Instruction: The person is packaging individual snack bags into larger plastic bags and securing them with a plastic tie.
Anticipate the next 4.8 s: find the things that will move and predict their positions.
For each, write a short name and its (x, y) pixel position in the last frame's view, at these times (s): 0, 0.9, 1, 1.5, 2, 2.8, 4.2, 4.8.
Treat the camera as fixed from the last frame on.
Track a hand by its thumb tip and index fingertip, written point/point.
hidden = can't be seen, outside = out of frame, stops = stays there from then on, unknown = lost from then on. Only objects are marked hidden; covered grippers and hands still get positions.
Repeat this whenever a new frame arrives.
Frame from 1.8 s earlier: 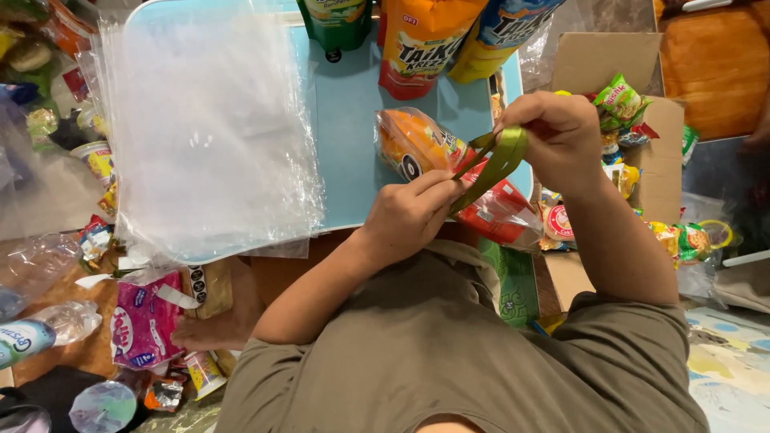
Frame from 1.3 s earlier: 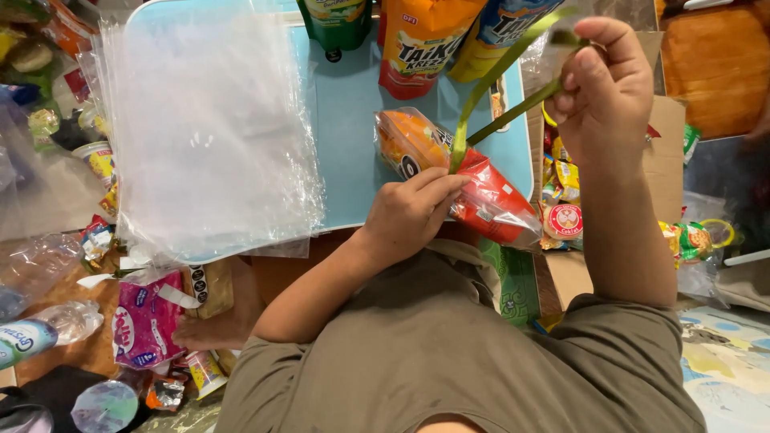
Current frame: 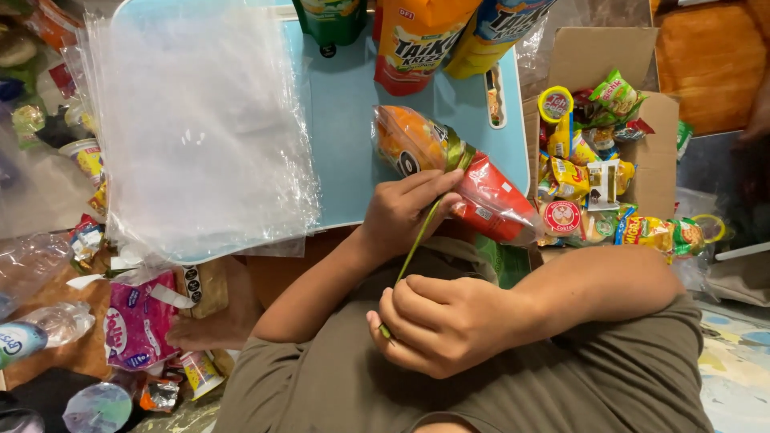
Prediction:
green ribbon tie: (440, 192) (454, 178) (454, 180) (447, 189) (437, 199) (462, 191) (469, 167) (464, 161)
left hand: (458, 198)/(455, 173) (443, 186)/(457, 182) (443, 186)/(449, 186) (449, 180)/(452, 178) (448, 178)/(450, 183) (456, 168)/(460, 184) (463, 168)/(461, 190) (461, 169)/(467, 174)
right hand: (386, 319)/(374, 315) (499, 201)/(491, 200) (512, 227)/(508, 225) (460, 270)/(467, 267) (467, 167)/(459, 168) (465, 164)/(466, 170) (483, 152)/(480, 170) (474, 155)/(471, 157)

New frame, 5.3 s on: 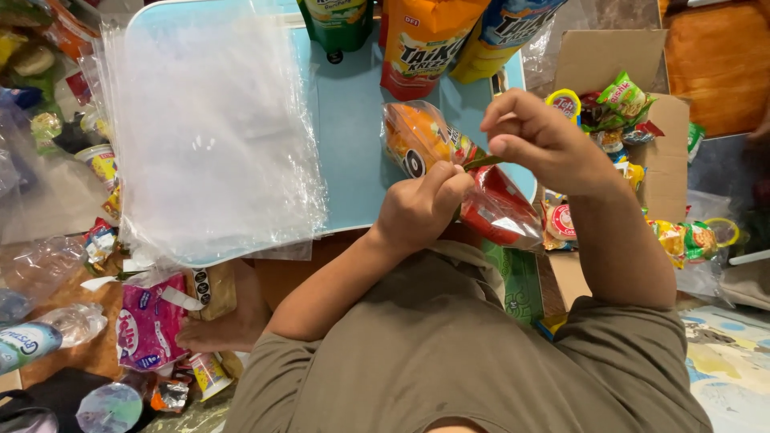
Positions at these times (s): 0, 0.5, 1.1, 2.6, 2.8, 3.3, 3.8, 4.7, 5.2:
orange-red snack pouch in clear plastic bag: (461, 172) (459, 175) (462, 178) (423, 156) (424, 153) (435, 149) stops
green ribbon tie: (475, 162) (467, 162) (468, 177) (429, 162) (424, 180) (437, 176) (447, 173) stops
left hand: (459, 168)/(468, 177) (461, 185)/(463, 181) (449, 219)/(449, 218) (426, 194)/(432, 188) (418, 193)/(430, 187) (407, 199)/(415, 187) (457, 210)/(455, 207) (423, 204)/(425, 209) (429, 212)/(441, 213)
right hand: (496, 142)/(487, 128) (489, 162)/(468, 138) (486, 155)/(488, 163) (472, 143)/(475, 143) (441, 236)/(438, 234) (501, 180)/(498, 187) (511, 149)/(498, 152) (512, 156)/(503, 159) (513, 149)/(485, 150)

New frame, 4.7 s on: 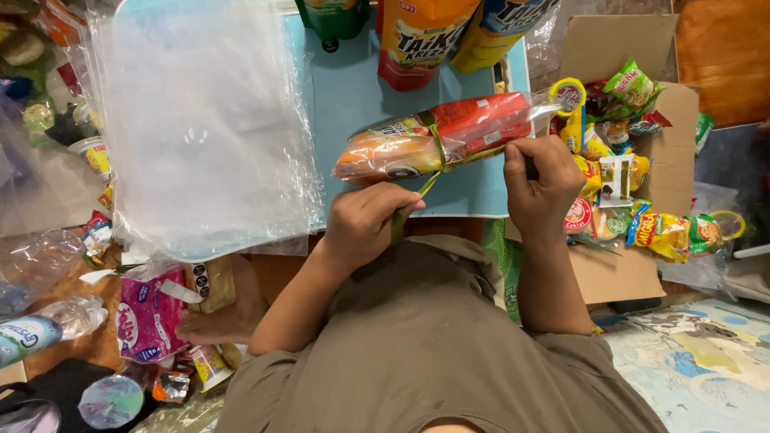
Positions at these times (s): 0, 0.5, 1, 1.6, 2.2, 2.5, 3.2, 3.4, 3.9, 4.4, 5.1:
orange-red snack pouch in clear plastic bag: (437, 137) (437, 141) (441, 139) (436, 136) (431, 136) (422, 137) (416, 130) (416, 131) (413, 127) stops
green ribbon tie: (442, 164) (443, 165) (446, 161) (442, 159) (435, 156) (426, 156) (423, 155) (423, 154) (424, 157) (424, 156) (415, 145)
left hand: (420, 194)/(422, 200) (427, 202)/(439, 204) (424, 221)/(446, 198) (427, 181)/(445, 163) (421, 174)/(413, 181) (406, 174)/(402, 175) (432, 189)/(429, 187) (417, 174)/(418, 177) (423, 164)/(422, 158) (423, 162)/(421, 154) (416, 154)/(422, 149)
right hand: (514, 145)/(504, 147) (513, 137)/(484, 139) (510, 148)/(505, 144) (490, 164)/(469, 162) (461, 144)/(459, 143) (447, 147)/(450, 147) (448, 145)/(439, 144) (464, 163)/(452, 154) (444, 180)/(440, 165) (438, 161)/(435, 158) (424, 148)/(421, 164)

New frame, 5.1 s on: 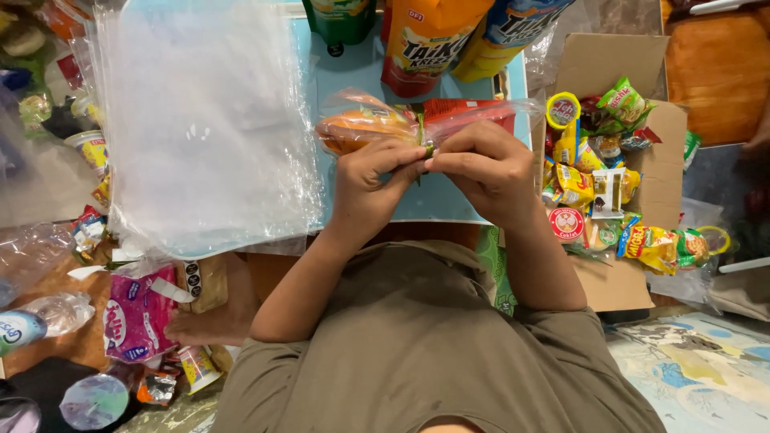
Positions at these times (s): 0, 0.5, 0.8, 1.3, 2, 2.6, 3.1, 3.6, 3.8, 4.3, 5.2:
green ribbon tie: (425, 148) (424, 146) (423, 151) (423, 159) (419, 151) (420, 162) (424, 168) (418, 167) (420, 167) (414, 159) (416, 153)
left hand: (425, 158)/(432, 152) (424, 164)/(433, 157) (423, 169)/(429, 162) (420, 169)/(419, 166) (425, 179)/(437, 173) (421, 175)/(429, 180) (424, 173)/(428, 178) (426, 174)/(418, 174) (422, 174)/(421, 167) (413, 182)/(422, 180) (412, 164)/(416, 166)
right hand: (434, 151)/(430, 167) (432, 161)/(426, 177) (436, 163)/(433, 176) (432, 167)/(434, 186) (422, 163)/(420, 182) (438, 158)/(420, 164) (442, 166)/(435, 169) (432, 174)/(425, 172) (430, 171)/(425, 173) (426, 157)/(418, 159) (422, 161)/(429, 175)

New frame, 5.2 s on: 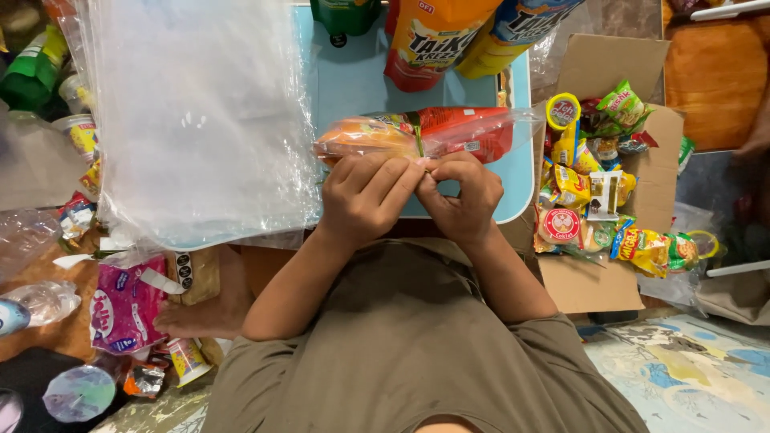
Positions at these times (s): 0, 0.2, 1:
left hand: (417, 163)/(420, 165) (414, 163)/(416, 163) (404, 173)/(411, 167)
right hand: (425, 160)/(432, 174) (421, 175)/(429, 166) (432, 157)/(417, 153)

